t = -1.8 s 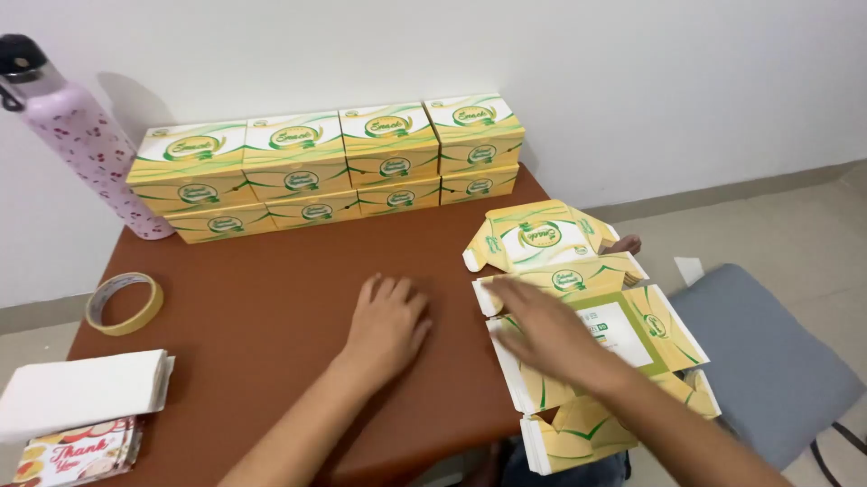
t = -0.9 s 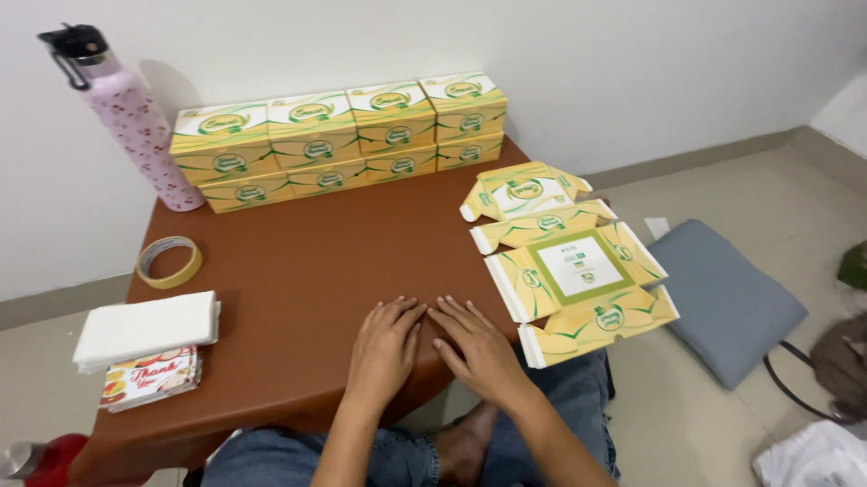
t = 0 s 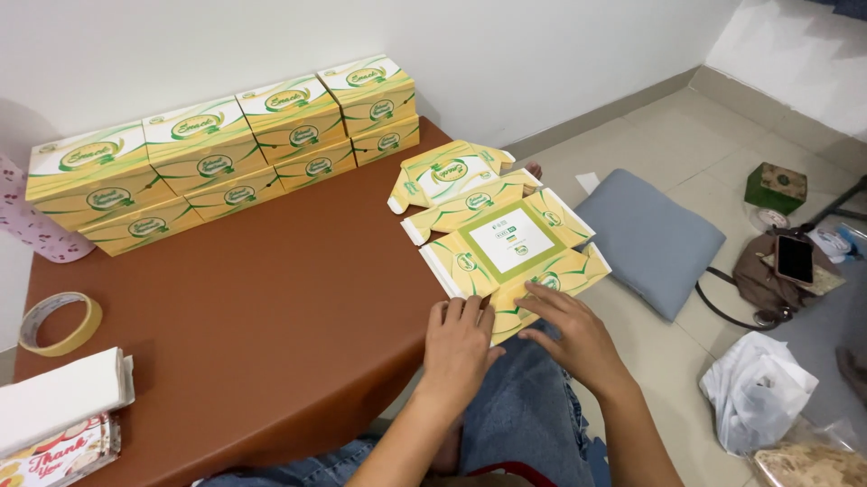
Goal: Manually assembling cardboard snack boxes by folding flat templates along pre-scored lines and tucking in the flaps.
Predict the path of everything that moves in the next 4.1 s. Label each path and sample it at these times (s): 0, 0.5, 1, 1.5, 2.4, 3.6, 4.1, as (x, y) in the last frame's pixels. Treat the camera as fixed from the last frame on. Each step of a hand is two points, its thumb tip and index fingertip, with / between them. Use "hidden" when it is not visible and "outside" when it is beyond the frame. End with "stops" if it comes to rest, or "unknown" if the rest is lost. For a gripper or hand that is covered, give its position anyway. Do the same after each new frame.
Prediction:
yellow cardboard snack box template: (501, 233) (501, 230) (505, 221) (518, 194) (287, 318) (297, 297) (291, 301)
left hand: (499, 353)/(491, 309) (515, 317)/(500, 306) (480, 311)/(463, 267) (471, 366)/(429, 301) (239, 459)/(242, 421) (198, 398)/(185, 360) (254, 386)/(212, 359)
right hand: (525, 336)/(517, 304) (532, 327)/(522, 302) (577, 279)/(572, 258) (592, 209)/(604, 216) (404, 360)/(443, 292) (244, 385)/(249, 334) (321, 367)/(325, 313)

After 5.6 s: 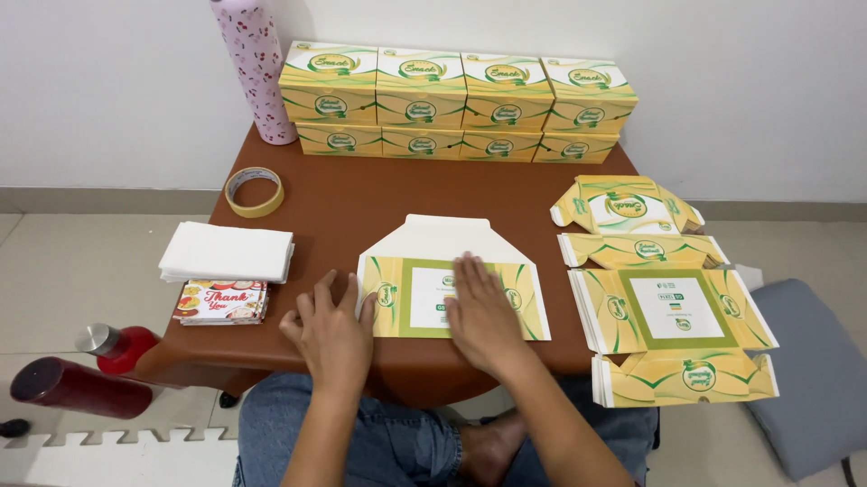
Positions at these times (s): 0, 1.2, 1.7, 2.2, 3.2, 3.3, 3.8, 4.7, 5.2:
yellow cardboard snack box template: (450, 281) (443, 284) (441, 284) (442, 283) (438, 287) (438, 289) (434, 289) (455, 288) (431, 282)
right hand: (450, 298)/(457, 265) (497, 293)/(510, 263) (495, 294)/(508, 263) (496, 297)/(507, 265) (477, 341)/(500, 295) (473, 328)/(493, 288) (462, 279)/(485, 250) (544, 295)/(538, 281) (418, 328)/(427, 276)

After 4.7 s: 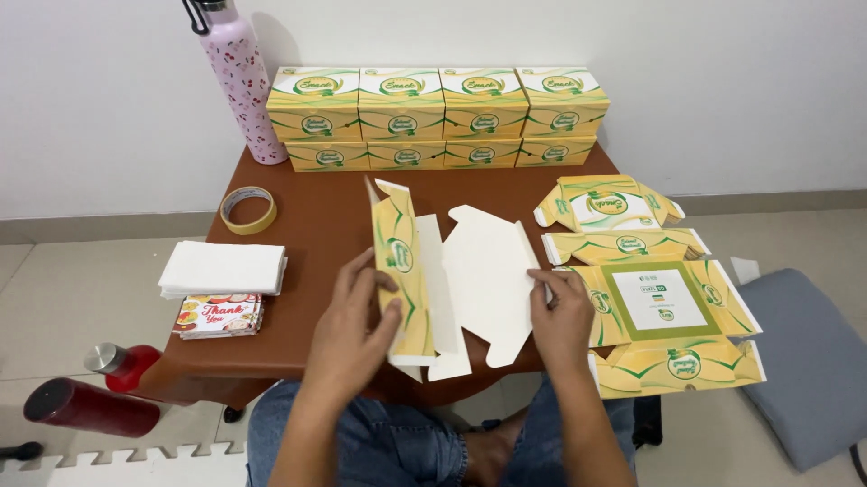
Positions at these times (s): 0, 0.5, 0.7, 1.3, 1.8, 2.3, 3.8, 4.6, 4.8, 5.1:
yellow cardboard snack box template: (447, 284) (425, 280) (426, 283) (429, 287) (430, 287) (460, 273) (458, 273) (461, 263) stops
left hand: (401, 311)/(395, 295) (386, 318)/(369, 282) (398, 321)/(378, 285) (398, 320)/(377, 286) (397, 320)/(380, 283) (401, 326)/(377, 285) (452, 379)/(463, 359) (470, 358)/(462, 330) (475, 352)/(461, 315) (490, 330)/(471, 289)
right hand: (533, 287)/(527, 274) (414, 324)/(421, 275) (429, 311)/(442, 270) (418, 259)/(422, 226) (441, 372)/(430, 338) (503, 286)/(537, 246) (541, 366)/(521, 347) (517, 375)/(516, 336) (508, 373)/(495, 336) (504, 332)/(500, 318)

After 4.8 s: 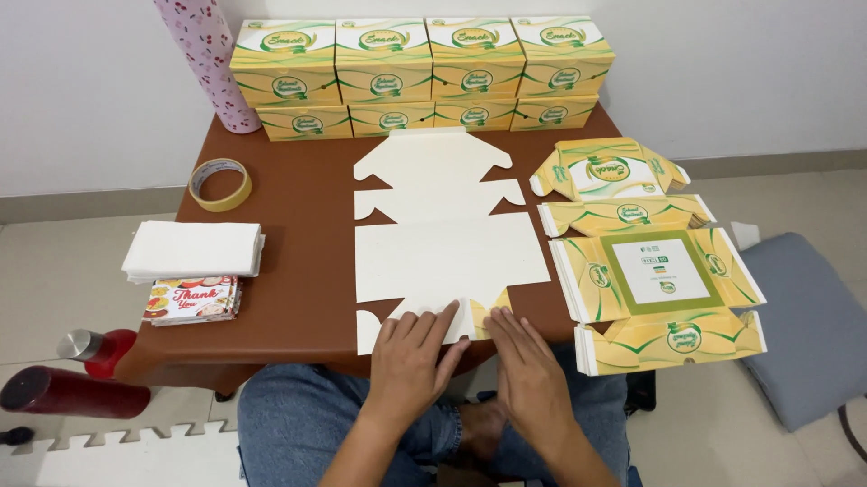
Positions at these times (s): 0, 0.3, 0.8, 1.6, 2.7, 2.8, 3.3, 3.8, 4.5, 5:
yellow cardboard snack box template: (447, 241) (448, 242) (440, 241) (437, 241) (428, 239) (427, 239) (427, 235) (425, 235) (426, 234) (429, 243)
left hand: (467, 337)/(451, 299) (482, 312)/(462, 269) (486, 314)/(467, 259) (489, 314)/(471, 276) stops
right hand: (502, 357)/(488, 319) (497, 315)/(493, 299) (498, 315)/(508, 285) (485, 239)/(494, 221) (461, 228)/(470, 194) (463, 222)/(463, 201) (476, 192)/(483, 185) (471, 188)/(475, 162) (447, 161)/(461, 137) (454, 230)/(472, 200)

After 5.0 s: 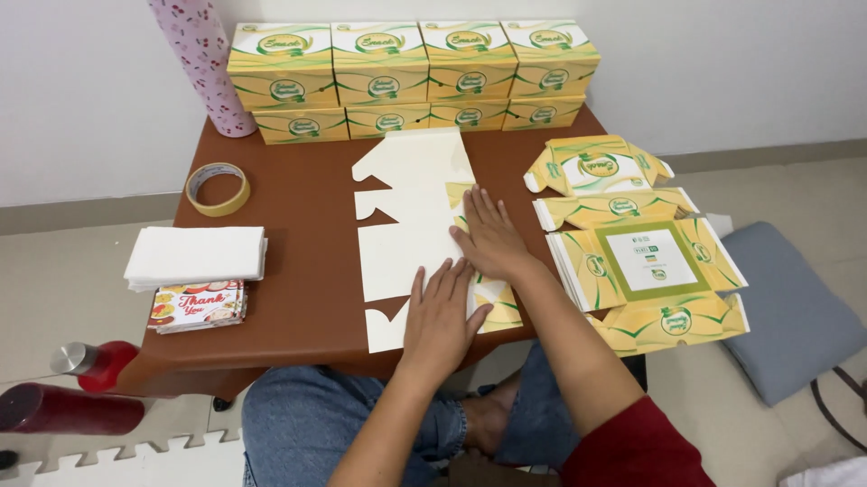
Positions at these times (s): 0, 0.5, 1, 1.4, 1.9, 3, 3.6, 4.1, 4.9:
yellow cardboard snack box template: (431, 238) (431, 235) (440, 231) (439, 230) (436, 231) (450, 231) stops
left hand: (492, 305)/(470, 269) (446, 322)/(432, 294) (451, 359)/(413, 311) (480, 350)/(437, 296) (440, 311)/(371, 280) (435, 316)/(433, 282) (418, 245)/(416, 229) (430, 217)/(392, 170) (435, 212)/(410, 194)
right hand: (454, 226)/(469, 197) (490, 316)/(495, 275) (490, 316)/(498, 274) (491, 316)/(498, 273) (490, 316)/(497, 274) (481, 314)/(475, 272) (455, 312)/(444, 277) (455, 312)/(444, 276) (454, 313)/(449, 272)

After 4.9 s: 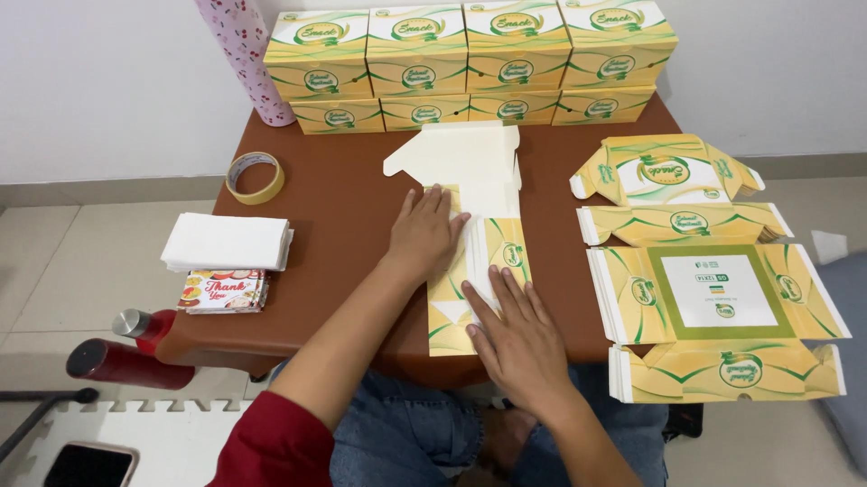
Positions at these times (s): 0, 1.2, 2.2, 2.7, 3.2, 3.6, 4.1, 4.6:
yellow cardboard snack box template: (474, 235) (473, 234) (431, 263) (432, 270) (432, 267) (426, 265) (418, 264) (451, 246)
left hand: (465, 214)/(442, 193) (447, 163)/(446, 141) (343, 294)/(337, 291) (440, 316)/(429, 271) (494, 300)/(493, 301) (489, 303)/(494, 306) (501, 316)/(502, 317) (409, 286)/(426, 281)
right hand: (470, 328)/(468, 283) (457, 339)/(463, 282) (597, 302)/(559, 283) (580, 313)/(592, 280) (592, 311)/(573, 310) (556, 304)/(553, 301) (576, 296)/(537, 290) (588, 316)/(580, 311)

